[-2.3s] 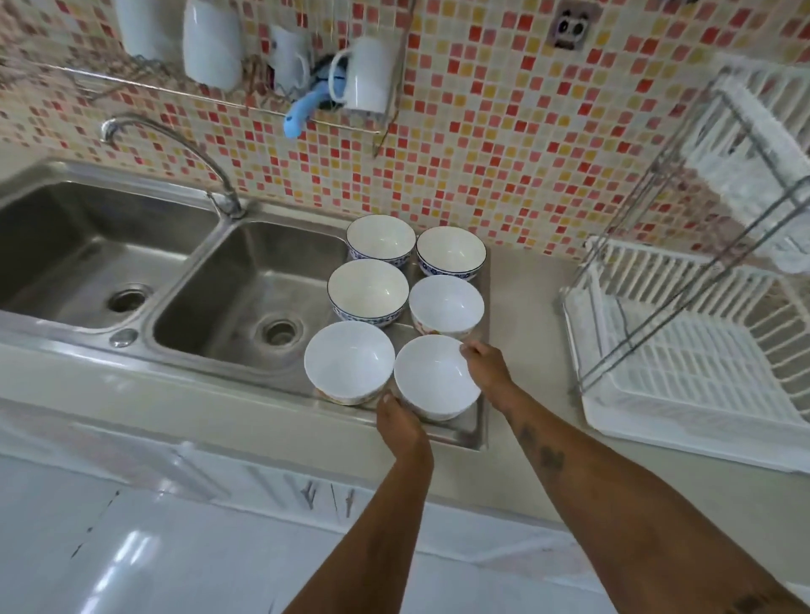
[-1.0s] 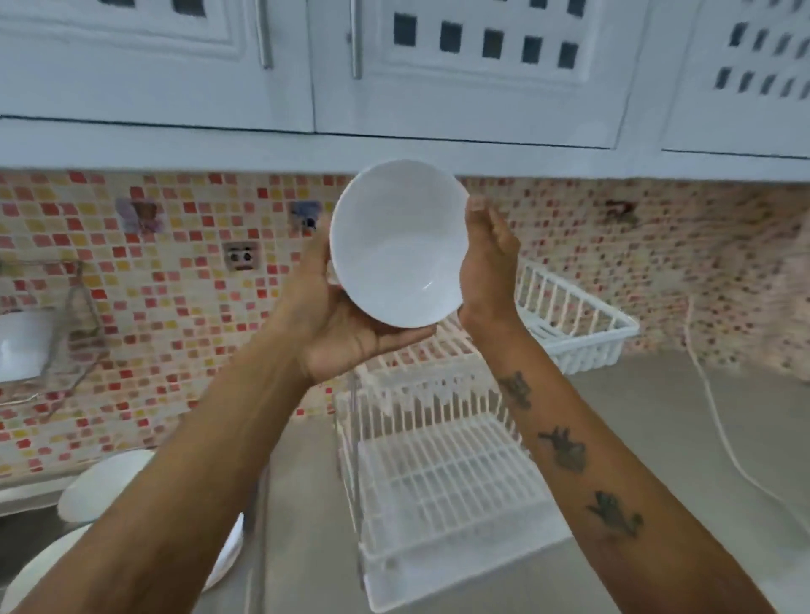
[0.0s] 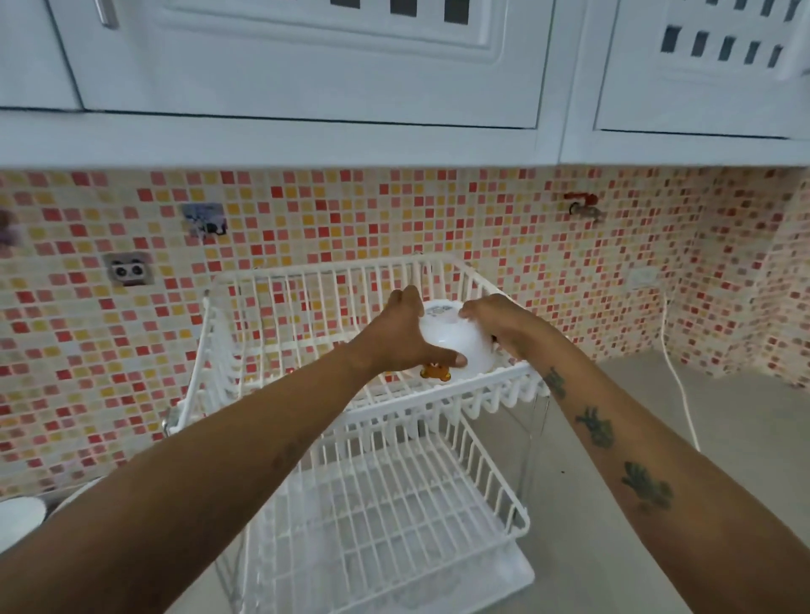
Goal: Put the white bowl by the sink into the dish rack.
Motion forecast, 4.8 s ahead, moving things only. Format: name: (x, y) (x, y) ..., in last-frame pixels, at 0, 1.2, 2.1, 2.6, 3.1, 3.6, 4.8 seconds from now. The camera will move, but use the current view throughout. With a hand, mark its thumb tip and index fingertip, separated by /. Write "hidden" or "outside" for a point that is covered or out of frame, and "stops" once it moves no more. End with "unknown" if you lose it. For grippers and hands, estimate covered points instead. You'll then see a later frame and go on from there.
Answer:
white bowl with bear print: (452, 341) hidden hidden hidden (433, 364) stops
white bowl with bear print: outside outside outside outside (62, 301) (403, 250) (441, 334)
left hand: (461, 359)/(423, 313) outside outside outside (82, 254)/(147, 244) (368, 219)/(408, 258) (456, 336)/(423, 285)
right hand: (458, 311)/(459, 319) outside outside outside (244, 246)/(253, 244) (497, 216)/(471, 194) (456, 285)/(461, 290)

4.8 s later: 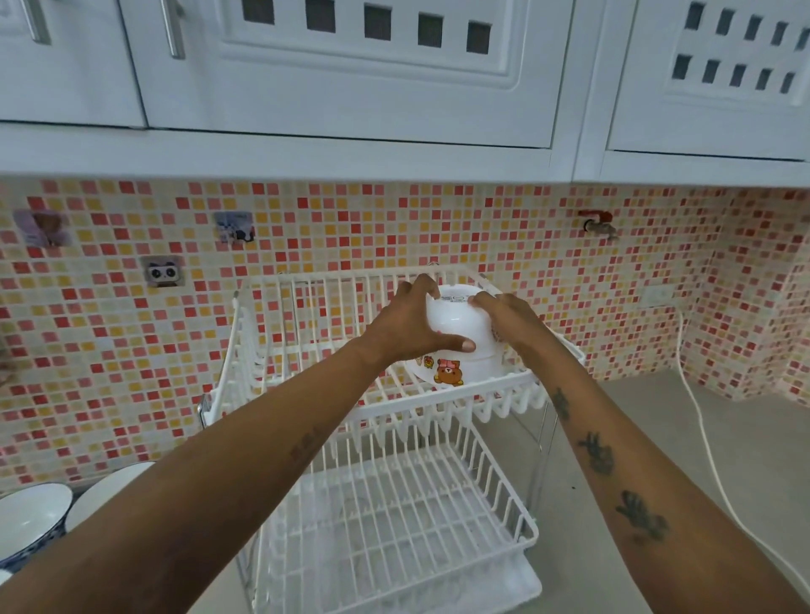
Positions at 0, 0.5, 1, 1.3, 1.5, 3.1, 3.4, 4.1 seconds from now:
white bowl with bear print: (90, 601) (90, 601) (90, 601) (90, 601) (90, 601) (78, 602) outside (368, 236)
left hand: (470, 342)/(439, 293) (469, 358)/(440, 306) (441, 304)/(406, 276) (174, 245)/(188, 265) outside outside outside (325, 243)/(374, 266)
right hand: (470, 294)/(475, 299) (469, 311)/(468, 324) (471, 287)/(492, 274) (289, 214)/(283, 230) outside (128, 557)/(135, 555) (56, 439)/(65, 421) (448, 203)/(414, 214)

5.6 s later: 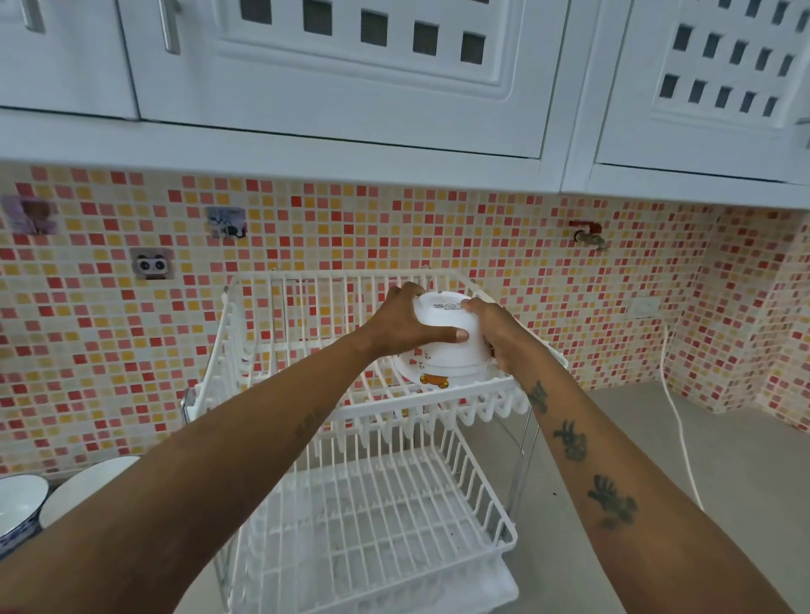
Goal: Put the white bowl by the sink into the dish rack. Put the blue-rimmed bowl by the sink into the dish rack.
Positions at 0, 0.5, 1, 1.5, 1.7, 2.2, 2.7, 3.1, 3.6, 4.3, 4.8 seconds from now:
blue-rimmed patterned bowl: outside outside outside outside outside outside outside outside (52, 285) (318, 313) (332, 357)
left hand: (467, 336)/(431, 299) (447, 318)/(415, 285) (29, 249)/(85, 284) outside outside outside outside outside unknown
right hand: (459, 297)/(459, 310) (463, 284)/(471, 284) (70, 250)/(55, 241) outside outside outside outside outside (118, 227)/(97, 230) (342, 252)/(332, 291) (331, 322)/(352, 334)

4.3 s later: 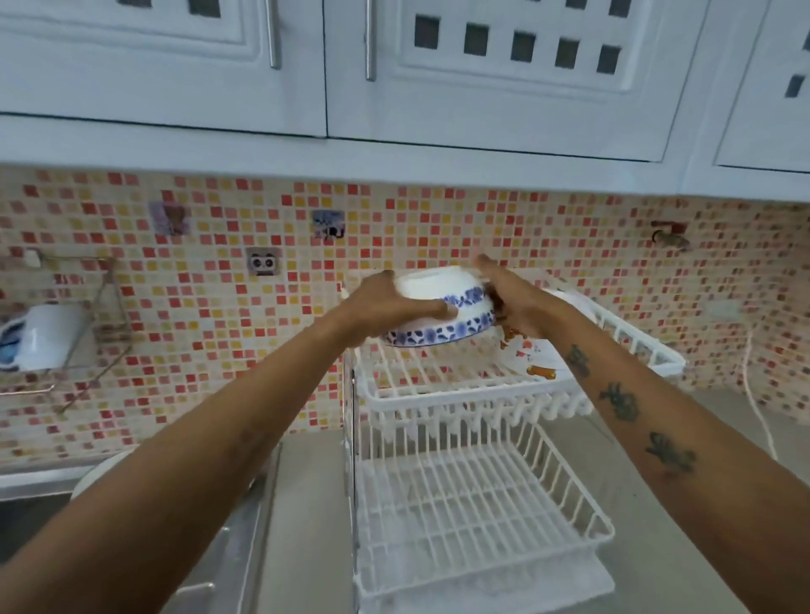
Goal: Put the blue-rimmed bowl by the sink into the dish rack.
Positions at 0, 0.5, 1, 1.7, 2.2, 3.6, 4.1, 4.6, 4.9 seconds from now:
blue-rimmed patterned bowl: (438, 308) (442, 349) (438, 352) (437, 359) stops
blue-rimmed patterned bowl: (219, 467) (219, 467) (219, 467) (219, 467) (219, 467) (206, 415) (210, 293) (441, 263) (450, 308)
left hand: (455, 310)/(422, 298) (451, 375)/(425, 327) (450, 376)/(421, 326) (140, 327)/(183, 356) (120, 455)/(159, 484) (140, 423)/(179, 439) unknown
right hand: (471, 252)/(452, 287) (451, 316)/(460, 328) (452, 321)/(464, 336) (163, 323)/(156, 321) (210, 435)/(213, 440) (228, 432)/(248, 398) (321, 309)/(302, 238) (520, 193)/(460, 246) (455, 259)/(450, 288)

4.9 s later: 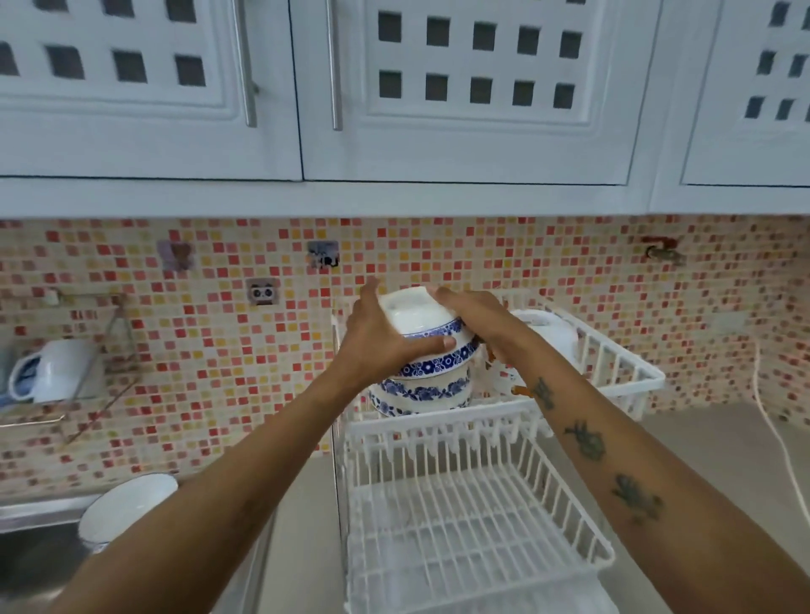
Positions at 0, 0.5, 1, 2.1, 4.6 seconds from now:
blue-rimmed patterned bowl: (424, 332) (427, 354) (426, 366) (420, 380) (420, 380)
blue-rimmed patterned bowl: (125, 509) (125, 509) (125, 509) (125, 509) (267, 324)
left hand: (455, 342)/(381, 273) (457, 373)/(396, 309) (455, 384)/(397, 318) (43, 414)/(62, 424) (207, 283)/(256, 291)
right hand: (428, 286)/(427, 312) (438, 322)/(436, 330) (443, 332)/(434, 336) (123, 428)/(124, 433) (326, 238)/(302, 277)

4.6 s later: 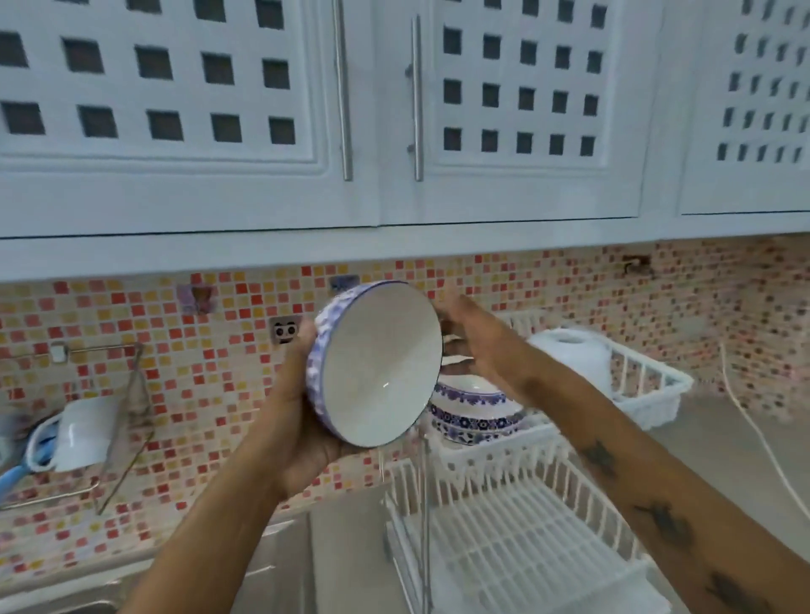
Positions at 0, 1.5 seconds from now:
blue-rimmed patterned bowl: (376, 363) (487, 375)
left hand: (315, 328)/(355, 333) (522, 394)/(448, 332)
right hand: (443, 281)/(406, 316) (503, 341)/(489, 354)

